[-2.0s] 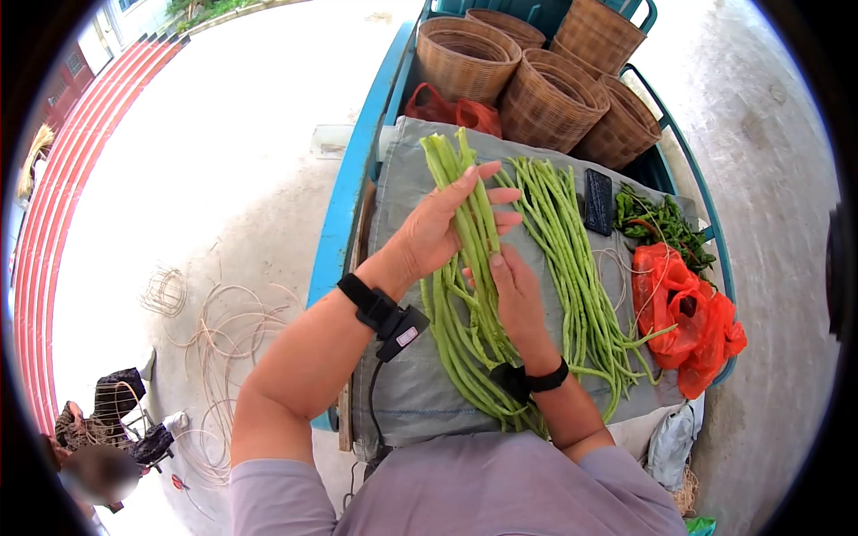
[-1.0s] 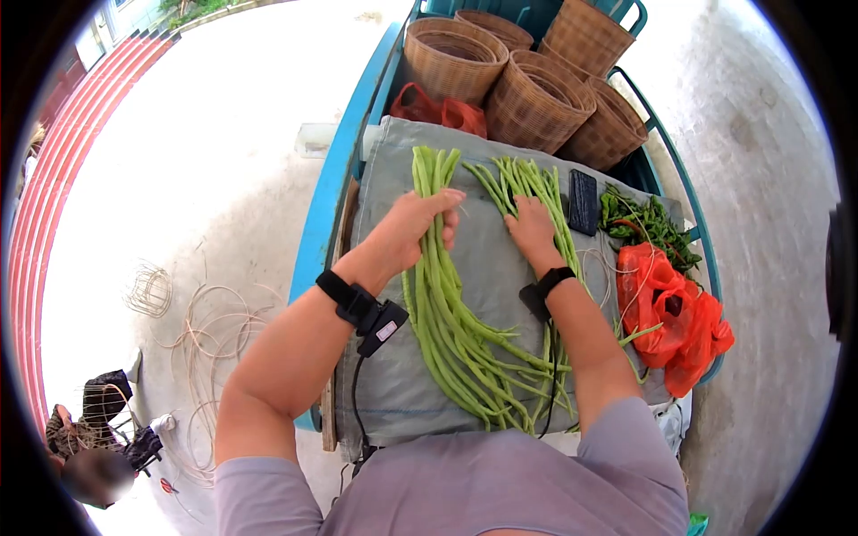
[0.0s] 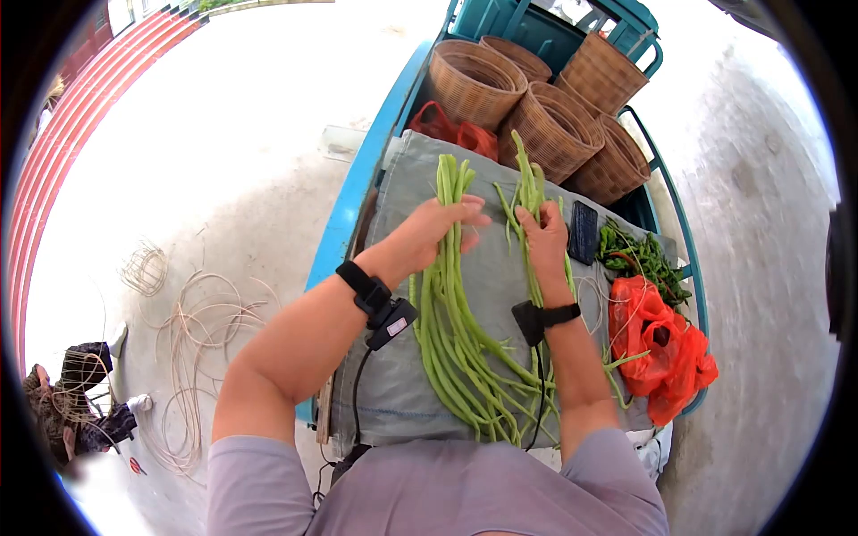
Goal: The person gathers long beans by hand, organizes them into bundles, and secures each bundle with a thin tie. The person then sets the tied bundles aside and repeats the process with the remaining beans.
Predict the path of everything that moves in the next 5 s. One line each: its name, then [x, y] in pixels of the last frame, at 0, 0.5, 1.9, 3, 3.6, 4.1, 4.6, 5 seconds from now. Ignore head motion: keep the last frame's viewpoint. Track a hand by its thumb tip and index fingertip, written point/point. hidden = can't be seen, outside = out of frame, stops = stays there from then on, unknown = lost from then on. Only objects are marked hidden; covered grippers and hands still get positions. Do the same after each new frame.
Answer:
bundle of long green beans: [448, 295] [455, 288] [457, 294] [463, 288] stops
left hand: [474, 203]/[478, 207] [481, 200]/[491, 202] [486, 198]/[494, 211] [483, 194]/[490, 213] [486, 188]/[500, 192] [482, 193]/[488, 200] [477, 202]/[478, 207] [484, 198]/[485, 206]
right hand: [520, 212]/[528, 214] [481, 247]/[482, 247] [517, 224]/[508, 222] [489, 255]/[476, 260] [513, 270]/[505, 262] [467, 271]/[507, 228] [459, 274]/[462, 239] [526, 249]/[532, 242]

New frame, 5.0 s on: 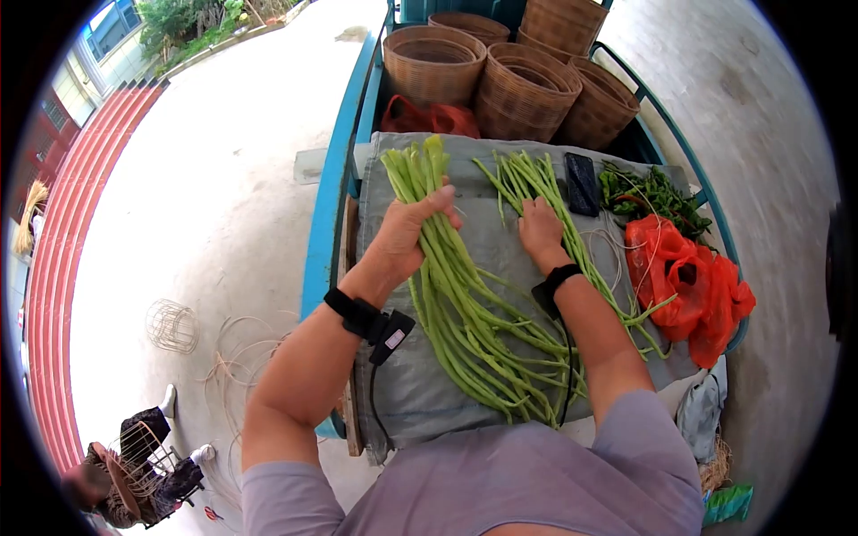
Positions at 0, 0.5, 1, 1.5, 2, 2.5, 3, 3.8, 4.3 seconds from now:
bundle of long green beans: [448, 279] [446, 282] [452, 283] [449, 290] [457, 290] [460, 292] [451, 289] [453, 299] [446, 297]
thin tan tie: hidden hidden hidden hidden hidden [630, 250] [613, 237] [563, 194] [449, 224]
left hand: [444, 186]/[449, 193] [436, 185]/[453, 189] [440, 186]/[460, 188] [433, 187]/[441, 191] [479, 220]/[479, 209] [456, 201]/[452, 214] [448, 207]/[444, 220] [482, 233]/[487, 213] [483, 236]/[483, 232]
right hand: [523, 218]/[527, 209] [512, 219]/[518, 213] [489, 262]/[487, 250] [428, 273]/[468, 207] [450, 276]/[453, 224] [560, 265]/[561, 253] [621, 244]/[620, 242] [560, 201]/[551, 199] [475, 227]/[473, 214]

